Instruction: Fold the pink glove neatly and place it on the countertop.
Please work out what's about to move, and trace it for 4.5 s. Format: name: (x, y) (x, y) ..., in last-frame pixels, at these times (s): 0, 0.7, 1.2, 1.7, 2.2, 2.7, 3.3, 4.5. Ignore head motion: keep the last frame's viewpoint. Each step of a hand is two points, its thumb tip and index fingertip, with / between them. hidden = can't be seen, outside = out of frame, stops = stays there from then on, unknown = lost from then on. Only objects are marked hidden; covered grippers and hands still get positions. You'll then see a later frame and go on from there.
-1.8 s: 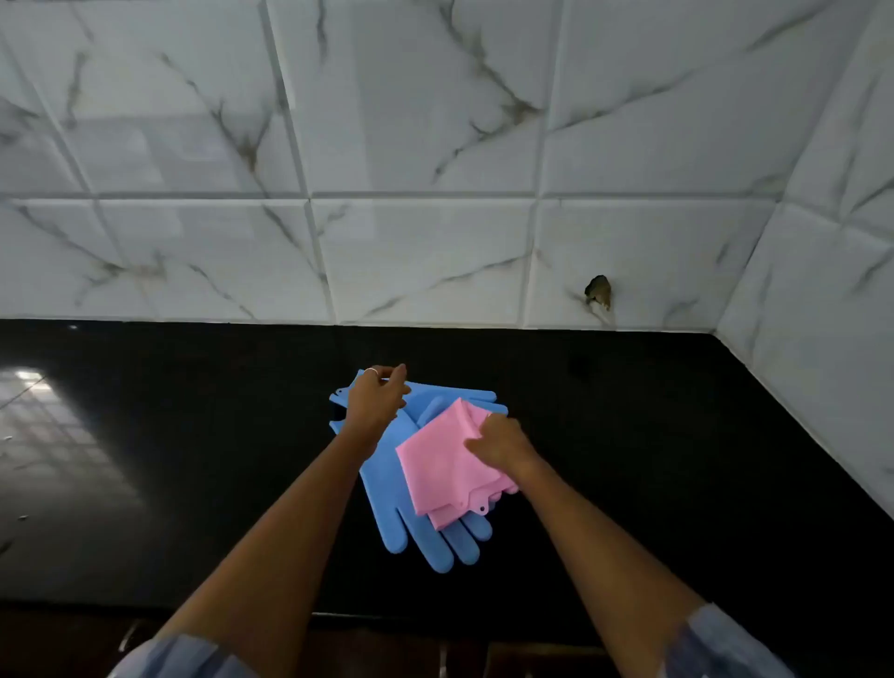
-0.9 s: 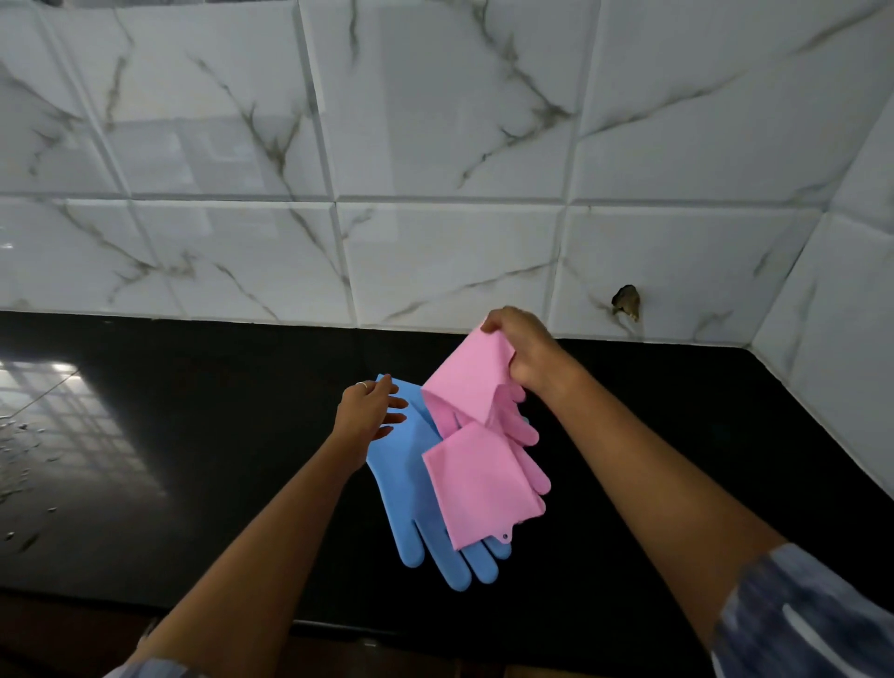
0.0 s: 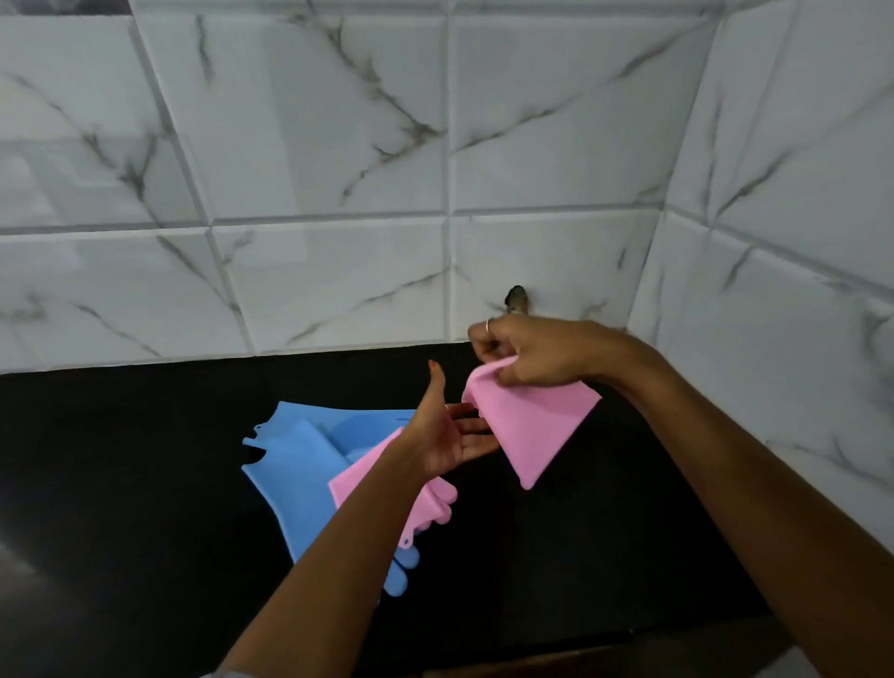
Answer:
pink rubber glove: (531, 417) (545, 463) (549, 496) stops
pink rubber glove: (374, 475) (374, 475) (374, 475) (374, 475) (374, 475) (392, 493) (389, 481) (460, 482)
left hand: (444, 362)/(492, 406) (531, 452)/(529, 417) (521, 450)/(519, 437) (515, 445)/(500, 427) (476, 425)/(463, 408) (362, 423)/(357, 414) (325, 440)/(328, 435) (433, 409)/(460, 405)
right hand: (504, 374)/(498, 366) (548, 549)/(523, 519) (545, 587)/(518, 550) (560, 581)/(529, 557) (510, 564)/(531, 575) (417, 502)/(427, 476) (402, 429)/(401, 421) (484, 531)/(470, 514)

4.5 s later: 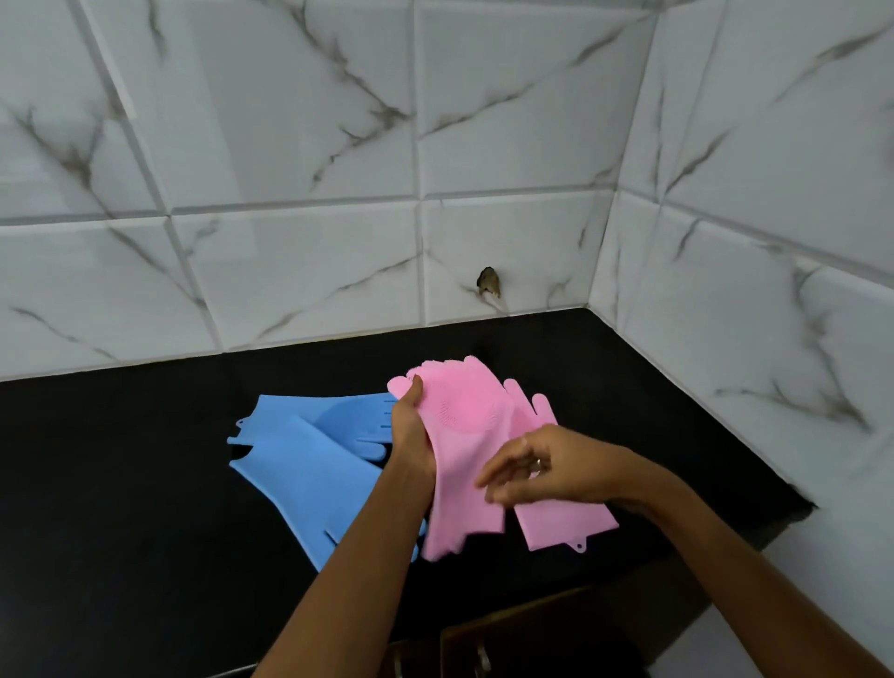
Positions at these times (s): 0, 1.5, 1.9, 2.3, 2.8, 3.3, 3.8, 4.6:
pink rubber glove: (556, 514) (556, 514) (570, 438) (570, 440) (570, 446) (569, 451) (570, 454) (577, 499)
pink rubber glove: (464, 445) (538, 458) (542, 461) (543, 458) (542, 459) (544, 459) (544, 456) (549, 448)
left hand: (430, 380)/(456, 374) (494, 414)/(483, 419) (499, 417)/(495, 425) (493, 414)/(483, 428) (502, 429)/(476, 433) (513, 453)/(493, 456) (523, 478)/(504, 473) (504, 451)/(506, 452)
right hand: (498, 479)/(482, 467) (576, 487)/(567, 479) (583, 497)/(577, 490) (589, 508)/(587, 507) (587, 511)/(582, 506) (595, 502)/(596, 495) (598, 511)/(604, 505) (569, 498)/(552, 498)

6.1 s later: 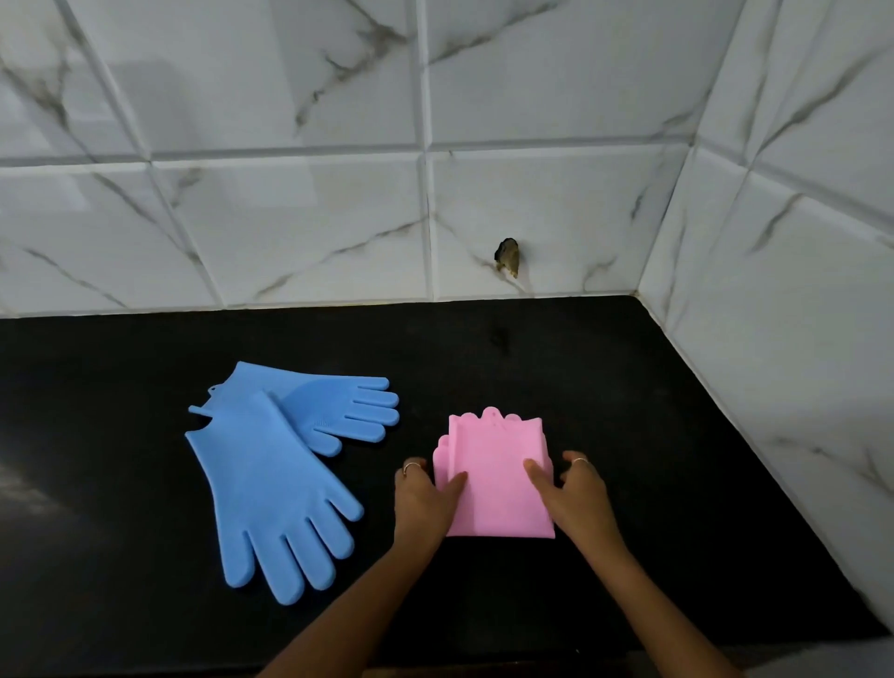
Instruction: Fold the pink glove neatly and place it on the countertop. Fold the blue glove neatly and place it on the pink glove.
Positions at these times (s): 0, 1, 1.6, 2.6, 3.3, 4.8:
pink rubber glove: (497, 478) (582, 518) (592, 510) stops
pink rubber glove: (489, 472) (573, 515) (583, 507) stops
blue rubber glove: (268, 482) (268, 482) (268, 482) (285, 495) (330, 387) (431, 514)
left hand: (462, 471)/(426, 458) (546, 512)/(519, 507) (373, 475)/(377, 476) (253, 454)/(260, 450) (299, 369)/(321, 376) (376, 555)/(416, 530)
right hand: (525, 465)/(563, 455) (612, 517)/(636, 500) (470, 456)/(498, 410) (309, 486)/(314, 478) (393, 393)/(369, 396) (432, 470)/(444, 422)

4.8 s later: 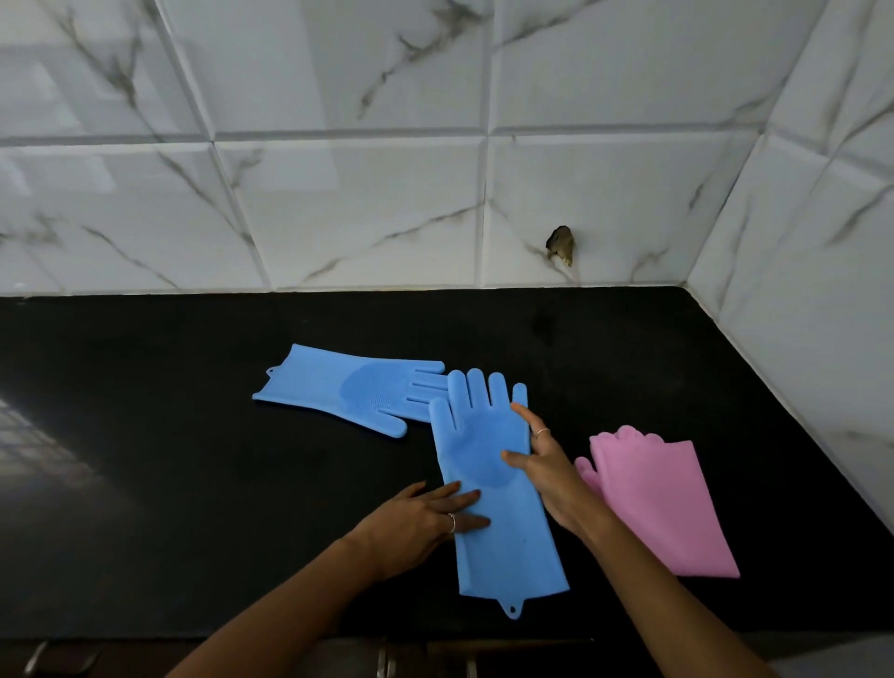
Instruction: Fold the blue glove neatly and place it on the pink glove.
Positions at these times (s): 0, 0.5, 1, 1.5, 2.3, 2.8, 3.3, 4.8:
blue rubber glove: (356, 389) (356, 389) (351, 386) (358, 387) (359, 380) (369, 310) (387, 306) (486, 478)
left hand: (450, 534)/(487, 511) (418, 503)/(457, 463) (329, 413)/(312, 385) (312, 384)/(272, 366) (305, 336)/(290, 345) (331, 260)/(331, 263) (358, 237)/(358, 236) (463, 415)/(460, 406)
right hand: (502, 454)/(510, 407) (469, 475)/(474, 439) (425, 429)/(459, 389) (408, 422)/(427, 387) (407, 420)/(428, 385) (419, 375)/(425, 376) (391, 299)/(390, 236) (525, 531)/(507, 522)

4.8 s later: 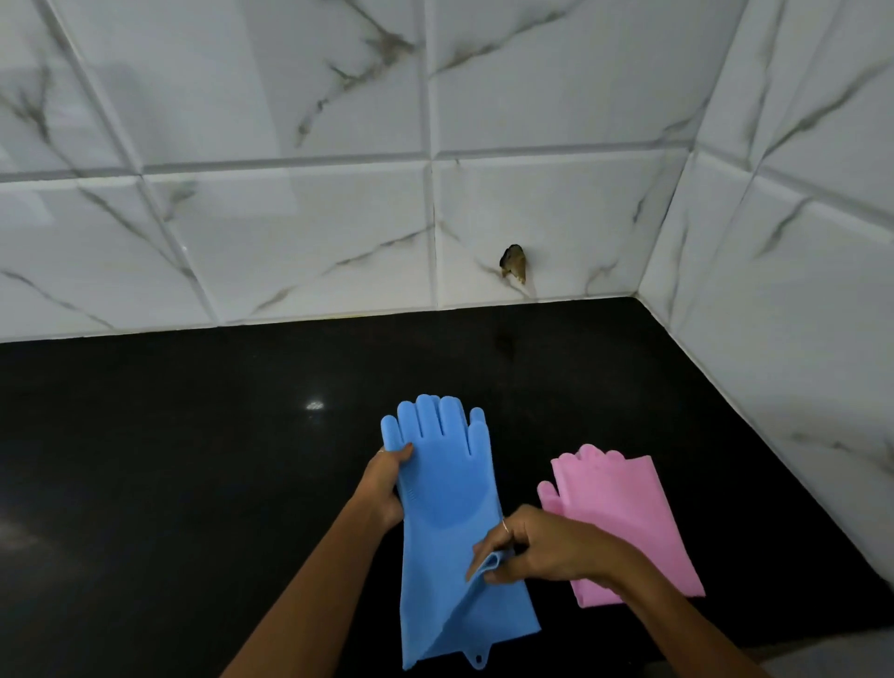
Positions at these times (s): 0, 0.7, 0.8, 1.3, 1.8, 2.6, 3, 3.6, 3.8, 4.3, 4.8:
blue rubber glove: (508, 615) (508, 615) (508, 615) (453, 543) (456, 553) (442, 606) (447, 552) (440, 502) stops
blue rubber glove: (447, 514) (453, 513) (453, 515) (450, 517) (451, 521) (443, 507) (434, 513) (434, 492) stops
left hand: (421, 447)/(420, 437) (435, 432)/(416, 419) (434, 434)/(396, 410) (430, 542)/(404, 540) (433, 575)/(413, 565) (408, 511)/(409, 509) (379, 499)/(413, 529) (409, 520)/(400, 537) (409, 515)/(396, 519) (408, 513)/(388, 517) (407, 513)/(389, 522)
right hand: (488, 570)/(470, 561) (499, 598)/(479, 591) (499, 606)/(478, 593) (502, 618)/(487, 613) (504, 645)/(478, 601) (457, 602)/(439, 576) (436, 507)/(458, 507) (427, 460)/(431, 441) (429, 459)/(436, 430) (496, 501)/(494, 506) (486, 550)/(486, 514)

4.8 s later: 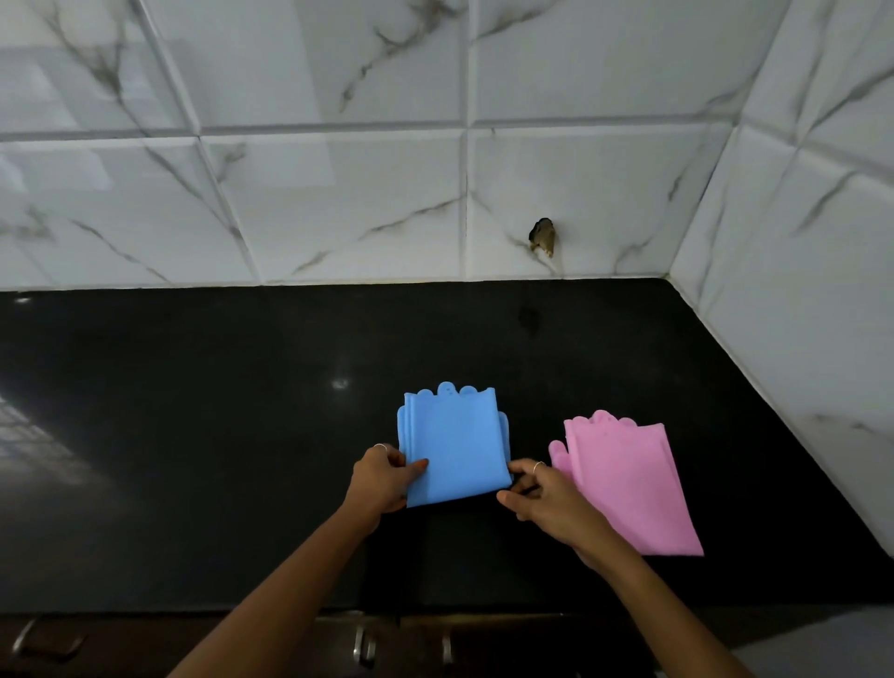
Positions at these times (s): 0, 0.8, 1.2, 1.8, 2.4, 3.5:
pink rubber glove: (629, 482) (629, 482) (629, 482) (629, 482) (629, 482) (636, 563)
blue rubber glove: (455, 446) (458, 451) (458, 449) (493, 445) (637, 481) (623, 484)
blue rubber glove: (451, 440) (453, 445) (454, 443) (488, 439) (630, 474) (616, 477)
left hand: (425, 458)/(407, 465) (423, 459)/(408, 464) (428, 440)/(390, 434) (476, 418)/(471, 428) (613, 446)/(586, 451) (607, 452)/(583, 460)
right hand: (496, 494)/(498, 465) (502, 492)/(513, 495) (485, 440)/(513, 433) (510, 413)/(505, 416) (645, 447)/(643, 454) (622, 444)/(622, 449)

